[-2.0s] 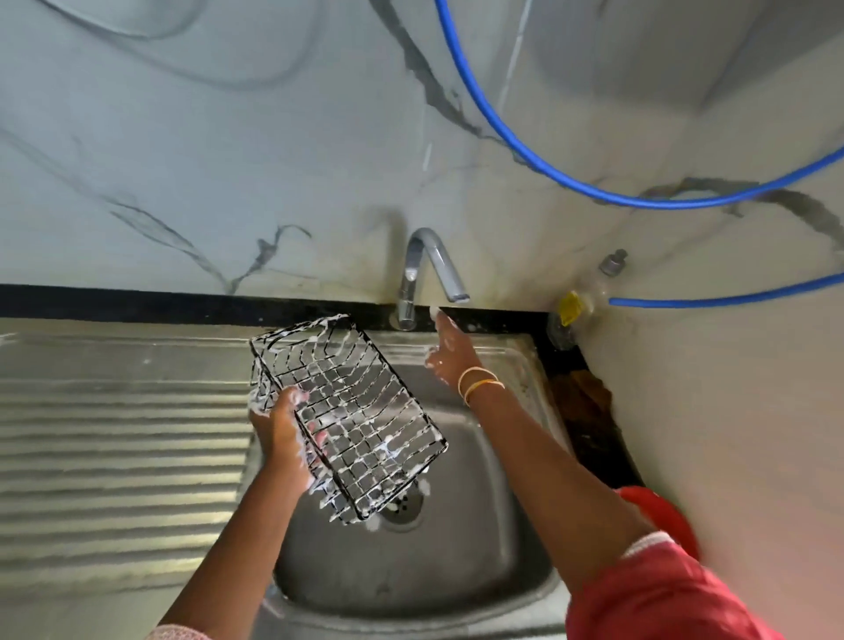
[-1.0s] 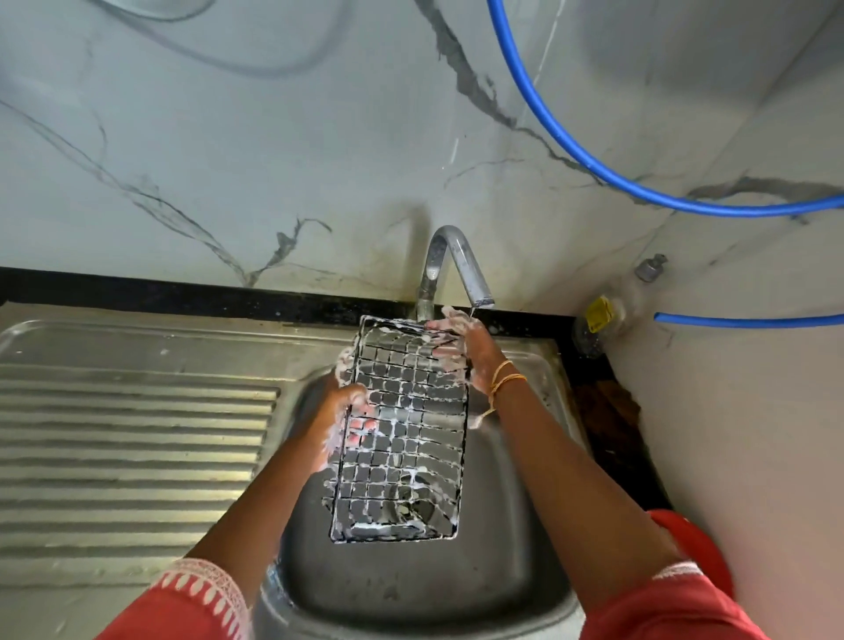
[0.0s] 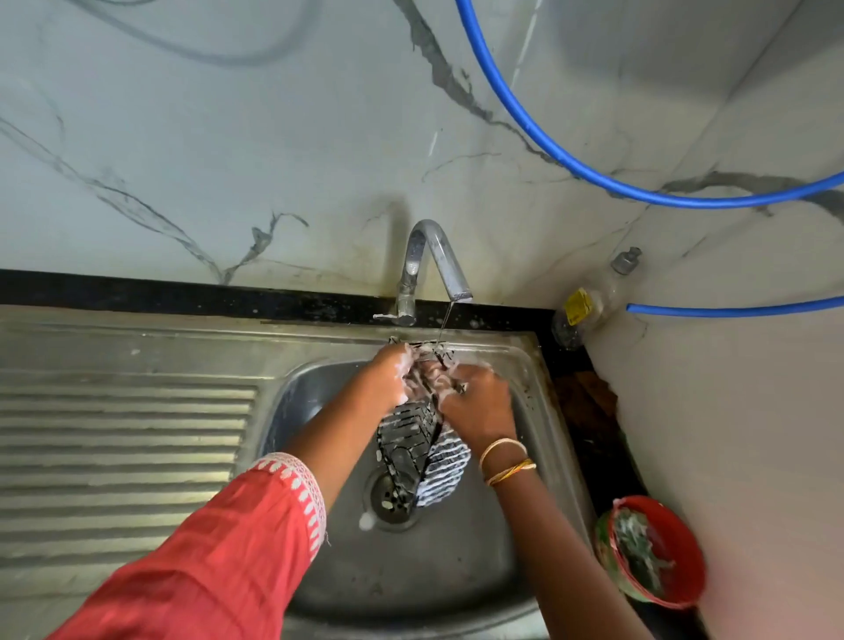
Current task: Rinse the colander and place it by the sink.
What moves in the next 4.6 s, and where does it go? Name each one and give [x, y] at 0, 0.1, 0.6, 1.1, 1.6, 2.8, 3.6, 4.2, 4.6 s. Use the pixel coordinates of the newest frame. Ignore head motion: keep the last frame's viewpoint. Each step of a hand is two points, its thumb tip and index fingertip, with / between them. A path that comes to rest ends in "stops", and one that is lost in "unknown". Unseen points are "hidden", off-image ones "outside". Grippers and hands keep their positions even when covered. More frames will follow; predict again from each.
black wire basket colander: [425, 425] [428, 415] [399, 430] [399, 428] [400, 422] [417, 405] stops
left hand: [413, 358]/[422, 368] [407, 367]/[418, 378] [418, 365]/[416, 379] [414, 355]/[407, 359] [388, 377]/[379, 405] [383, 333]/[386, 358] [371, 338]/[379, 359] [370, 336]/[372, 349] [410, 342]/[409, 342]
right hand: [442, 384]/[442, 386] [459, 368]/[455, 365] [425, 360]/[429, 365] [420, 352]/[420, 364] [451, 361]/[448, 368] [457, 344]/[464, 366] [412, 366]/[424, 342] [430, 375]/[456, 347] [443, 354]/[427, 347]

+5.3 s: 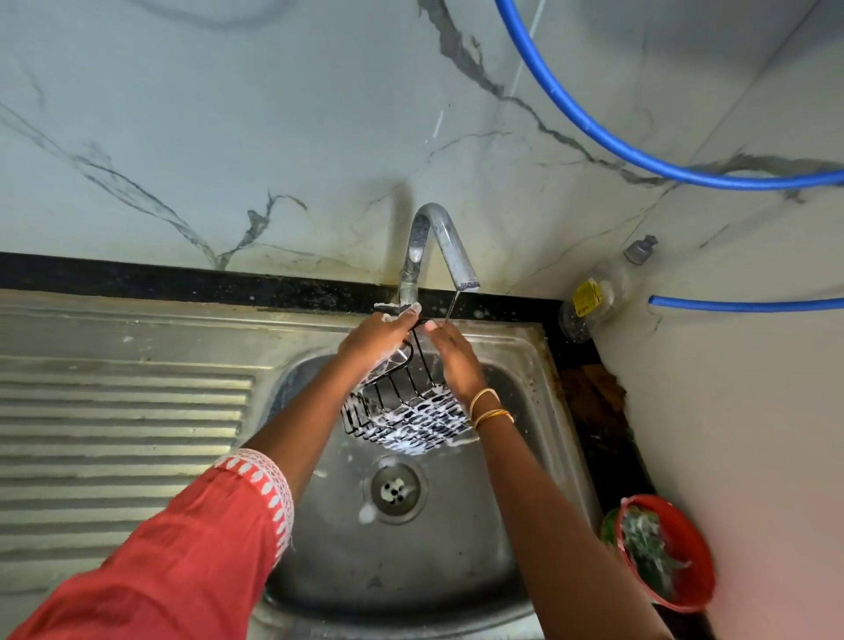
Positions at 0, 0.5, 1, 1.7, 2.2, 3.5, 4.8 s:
black wire basket colander: [406, 393] [438, 383] [437, 368] [412, 368] [409, 376] [415, 387] [450, 396]
left hand: [413, 303]/[401, 343] [400, 298]/[390, 313] [392, 274]/[382, 290] [369, 280]/[355, 294] [386, 307]/[375, 328] [416, 295]/[410, 330] [477, 317]/[469, 340]
right hand: [429, 321]/[419, 328] [407, 304]/[414, 326] [403, 309]/[414, 313] [434, 307]/[440, 336] [448, 309]/[458, 329] [421, 293]/[426, 325] [493, 320]/[507, 337]

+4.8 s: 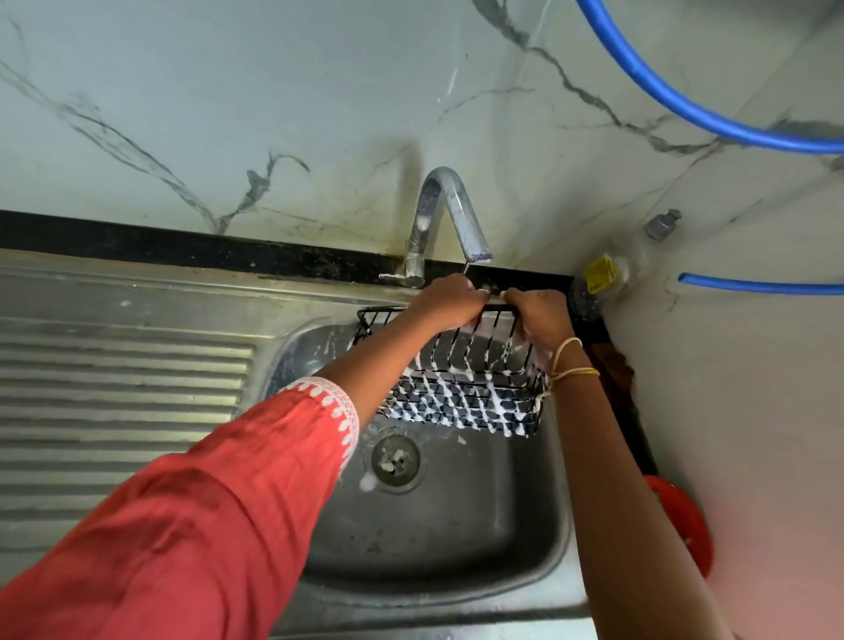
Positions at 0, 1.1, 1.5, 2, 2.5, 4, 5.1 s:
black wire basket colander: [455, 372] [438, 359] [421, 355] [426, 360] [435, 363] [438, 347] [417, 361]
left hand: [486, 291]/[477, 315] [429, 266]/[422, 286] [412, 262]/[397, 268] [395, 270]/[390, 278] [418, 257]/[414, 295] [397, 247]/[398, 288] [404, 265]/[411, 287]
right hand: [502, 295]/[517, 313] [465, 269]/[476, 290] [453, 283]/[461, 281] [451, 311]/[464, 286] [425, 307]/[437, 282] [453, 270]/[461, 298] [457, 275]/[472, 317]

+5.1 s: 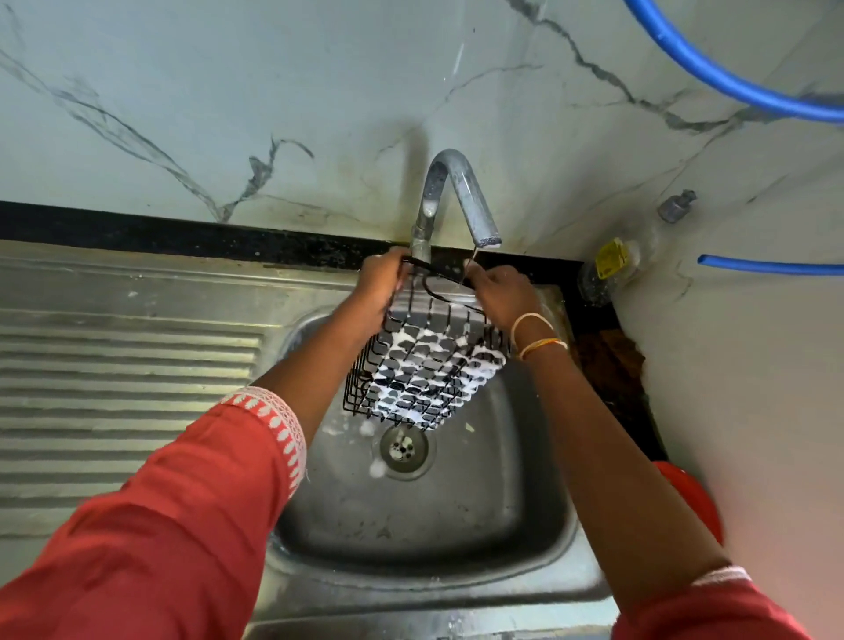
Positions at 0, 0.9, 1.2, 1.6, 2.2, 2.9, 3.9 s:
black wire basket colander: [425, 350] [426, 346] [424, 340] [420, 352] [434, 350] [431, 360] [426, 371]
left hand: [410, 252]/[418, 274] [405, 244]/[385, 262] [407, 247]/[394, 261] [401, 261]/[398, 269] [417, 273]/[413, 307] [434, 298]/[418, 327] [422, 317]/[425, 322]
right hand: [465, 262]/[480, 305] [436, 313]/[430, 279] [426, 307]/[417, 281] [428, 250]/[444, 250] [466, 251]/[461, 268] [458, 290]/[450, 287] [463, 295]/[474, 314]

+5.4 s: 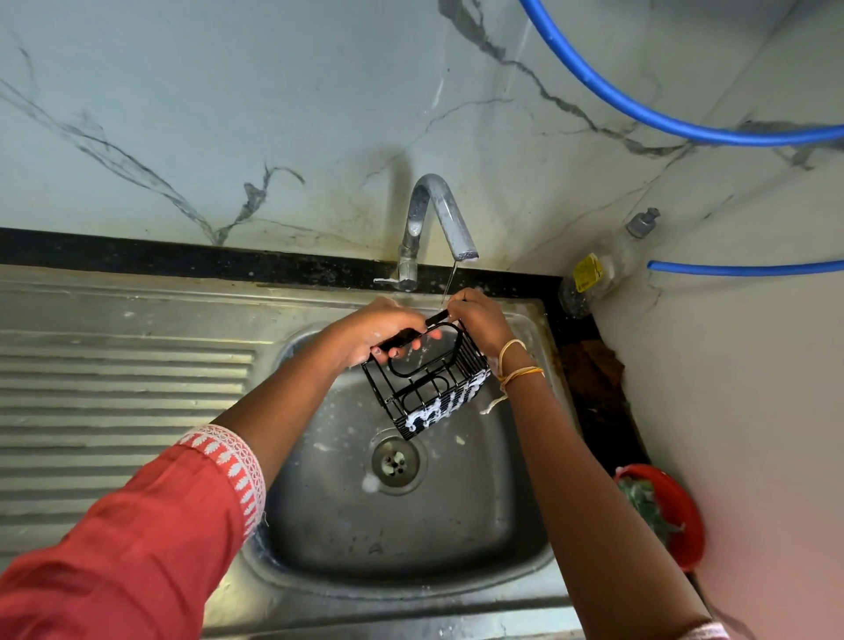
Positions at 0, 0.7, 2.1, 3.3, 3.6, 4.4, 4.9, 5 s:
black wire basket colander: [425, 373] [430, 366] [425, 361] [413, 355] [430, 357] [450, 359] [396, 351] [408, 355]
left hand: [423, 329]/[434, 337] [428, 305]/[426, 326] [424, 305]/[425, 326] [430, 271]/[414, 310] [405, 274]/[390, 301] [409, 271]/[399, 316] [430, 271]/[423, 316] [410, 268]/[409, 308]
right hand: [449, 311]/[451, 313] [451, 300]/[450, 296] [445, 304]/[447, 299] [420, 297]/[424, 293] [429, 295]/[426, 304] [448, 280]/[460, 301] [443, 270]/[448, 309] [450, 276]/[456, 314]

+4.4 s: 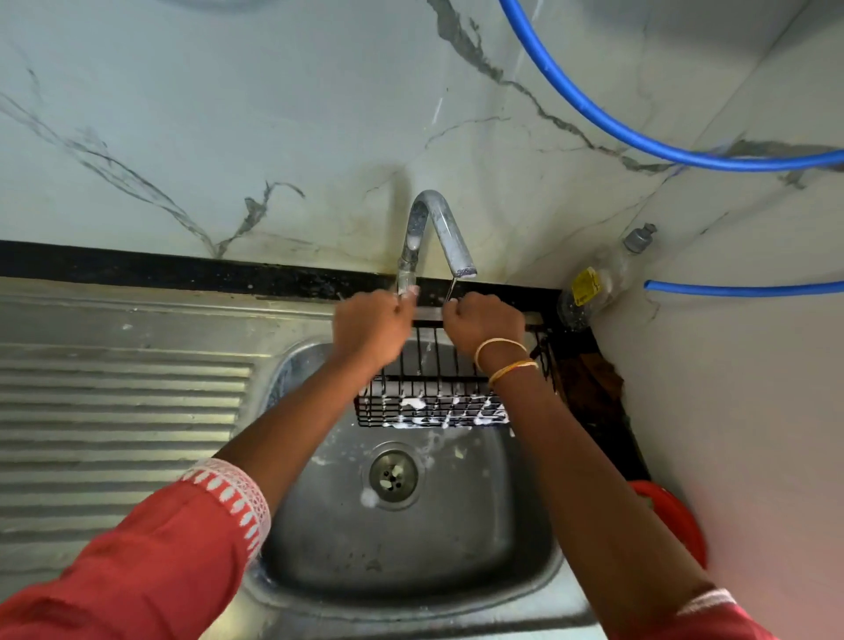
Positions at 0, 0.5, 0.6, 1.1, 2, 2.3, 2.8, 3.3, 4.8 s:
black wire basket colander: [448, 373] [394, 365] [407, 368] [424, 374] [420, 382] [421, 374] [417, 382] [412, 372] [418, 372]
left hand: [408, 285]/[398, 330] [429, 285]/[422, 330] [409, 282]/[408, 322] [407, 279]/[384, 301] [392, 291]/[387, 300] [406, 362]/[392, 328] [398, 369]/[382, 356] [395, 349]/[378, 347] [403, 350]/[390, 349]
right hand: [447, 293]/[459, 314] [441, 284]/[446, 323] [449, 290]/[454, 328] [461, 285]/[466, 319] [399, 321]/[425, 323] [422, 297]/[454, 306] [424, 261]/[444, 279] [426, 336]/[453, 290] [402, 358]/[419, 300]

